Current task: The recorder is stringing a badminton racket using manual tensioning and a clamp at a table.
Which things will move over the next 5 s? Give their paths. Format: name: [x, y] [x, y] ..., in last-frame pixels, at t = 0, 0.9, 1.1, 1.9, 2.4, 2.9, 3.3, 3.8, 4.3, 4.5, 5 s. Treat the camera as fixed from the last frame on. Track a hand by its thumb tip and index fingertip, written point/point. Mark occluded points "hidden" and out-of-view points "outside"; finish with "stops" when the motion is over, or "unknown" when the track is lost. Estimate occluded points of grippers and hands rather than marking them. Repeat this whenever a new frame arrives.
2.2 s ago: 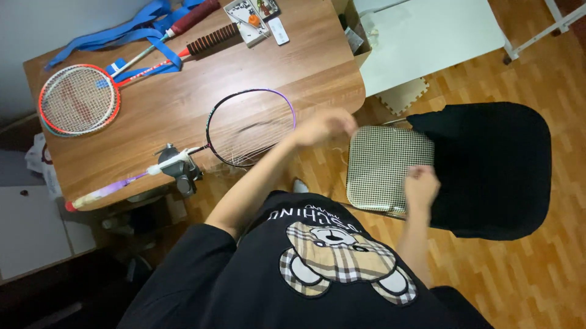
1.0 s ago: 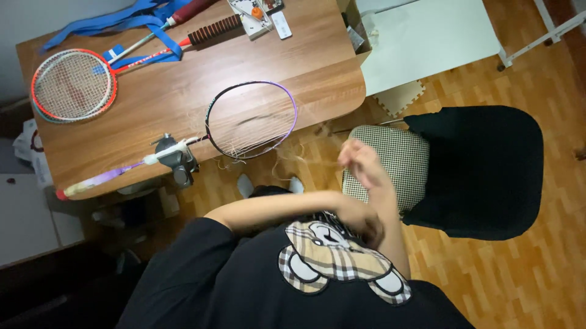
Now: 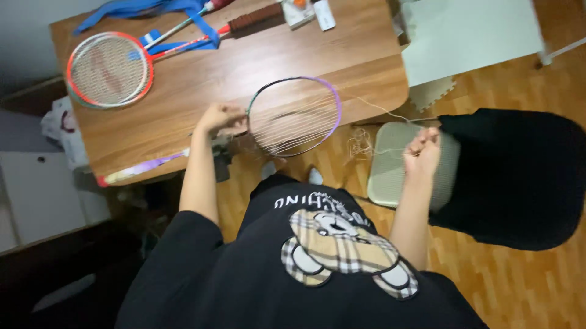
thin white racket string: [366, 114] [347, 106] [357, 113] [358, 113] [358, 116] [317, 107] [290, 106] [249, 111] [246, 112] [249, 116] [249, 116]
left hand: [243, 115]/[245, 114] [43, 73]/[45, 62] [159, 100]/[163, 98] [182, 64]/[189, 60] [239, 103]/[242, 102] [194, 89]/[197, 86] [226, 112]/[231, 111] [239, 114]/[240, 113] [243, 115]/[246, 112] stops
right hand: [431, 128]/[432, 132] [426, 145]/[427, 149] [418, 145]/[417, 146] [408, 161]/[411, 162] [403, 158]/[404, 158] [403, 154]/[403, 155] [380, 125]/[383, 124] [270, 115]/[272, 113] [252, 115]/[254, 112] [257, 119]/[256, 116] [257, 121]/[256, 118]

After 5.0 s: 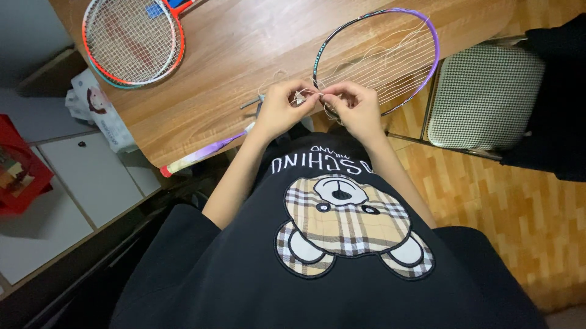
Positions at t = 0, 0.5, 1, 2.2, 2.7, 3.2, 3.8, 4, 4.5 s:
thin white racket string: [318, 94] [318, 93] [317, 94] [390, 65] [554, 58] [421, 68] [491, 52] [415, 55] [361, 63]
left hand: [316, 97]/[316, 94] [314, 94]/[317, 94] [315, 97]/[314, 97] [330, 96]/[338, 86] [440, 30]/[445, 33] [474, 141]/[487, 147] [410, 9]/[429, 2] [434, 75]/[441, 77] [311, 119]/[296, 124]
right hand: [325, 99]/[324, 94] [323, 97]/[325, 93] [319, 100]/[322, 94] [419, 13]/[412, 17] outside [451, 52]/[428, 78] [580, 9]/[577, 18] [431, 54]/[428, 57] [432, 37]/[429, 51]

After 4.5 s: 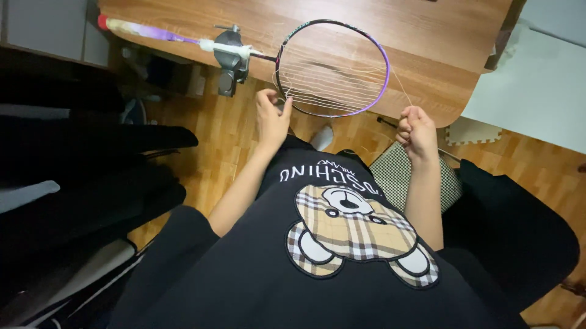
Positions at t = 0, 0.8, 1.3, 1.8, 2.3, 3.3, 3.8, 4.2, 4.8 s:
thin white racket string: [357, 84] [317, 82] [327, 74] [338, 72] [329, 76] [281, 62] [290, 68] [282, 68] [291, 70]
left hand: [289, 97]/[274, 93] [220, 135]/[227, 139] [219, 42]/[215, 39] [263, 5]/[265, 2] outside/[206, 5] [279, 64]/[286, 38] [287, 70]/[289, 64] [274, 50]/[275, 51] [289, 64]/[291, 65]
right hand: [413, 107]/[405, 116] [398, 108]/[390, 117] [416, 105]/[406, 112] [426, 107]/[415, 114] [451, 130]/[441, 132] [286, 70]/[289, 66] [297, 68]/[296, 66] [292, 81]/[293, 85] [291, 72]/[293, 71]

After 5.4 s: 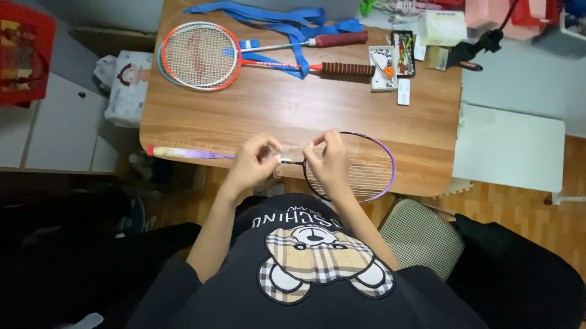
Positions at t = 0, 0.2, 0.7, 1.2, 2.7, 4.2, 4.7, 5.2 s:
thin white racket string: [289, 154] [278, 138] [276, 134] [294, 147] [383, 127] [275, 128] [297, 143] [364, 112]
left hand: [275, 158]/[277, 152] [238, 128]/[239, 126] [251, 111]/[246, 101] [311, 172]/[318, 158] [234, 95]/[247, 98] [98, 101]/[92, 110] [69, 175]/[69, 167] [259, 94]/[244, 71]
right hand: [309, 146]/[317, 144] [316, 138]/[319, 141] [296, 148]/[292, 149] [303, 151]/[296, 142] [396, 131]/[395, 136] [399, 130]/[394, 132] [419, 138]/[410, 133] [378, 123]/[373, 107]

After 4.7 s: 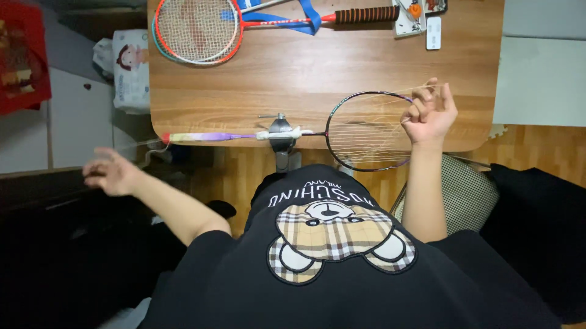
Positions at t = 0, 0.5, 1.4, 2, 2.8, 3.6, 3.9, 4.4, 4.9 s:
thin white racket string: [307, 111] [380, 65] [369, 91] [363, 91] [363, 97] [367, 99] [369, 107] [363, 92] [342, 94]
left hand: [85, 181]/[83, 174] [256, 64]/[235, 39] [358, 93]/[356, 94] [355, 89]/[353, 94] [358, 102]/[359, 95] [362, 101]/[363, 98] [364, 107]/[360, 102] [341, 100]/[339, 99] [245, 17]/[250, 16]
right hand: [445, 84]/[435, 80] [398, 76]/[391, 58] [378, 90]/[377, 79] [367, 94]/[370, 91] [369, 101]/[363, 99] [369, 103]/[372, 100] [367, 109]/[373, 109] [404, 94]/[400, 86] [387, 97]/[384, 93]

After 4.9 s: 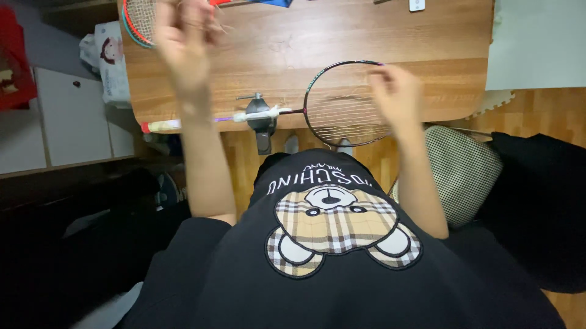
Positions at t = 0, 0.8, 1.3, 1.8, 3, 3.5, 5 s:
thin white racket string: [320, 78] [471, 143] [386, 111] [410, 119] [374, 123] [406, 86] [374, 85]
left hand: [199, 6]/[207, 4] [394, 92]/[403, 101] [394, 214]/[396, 215] [411, 110]/[420, 114] [397, 162]/[392, 170] [381, 101]/[376, 96] [372, 89]/[375, 96]
right hand: [373, 76]/[370, 72] [575, 214]/[583, 220] [423, 126]/[404, 131] [479, 187]/[464, 188] [389, 101]/[376, 113] [446, 93]/[444, 94] [375, 89]/[374, 85]

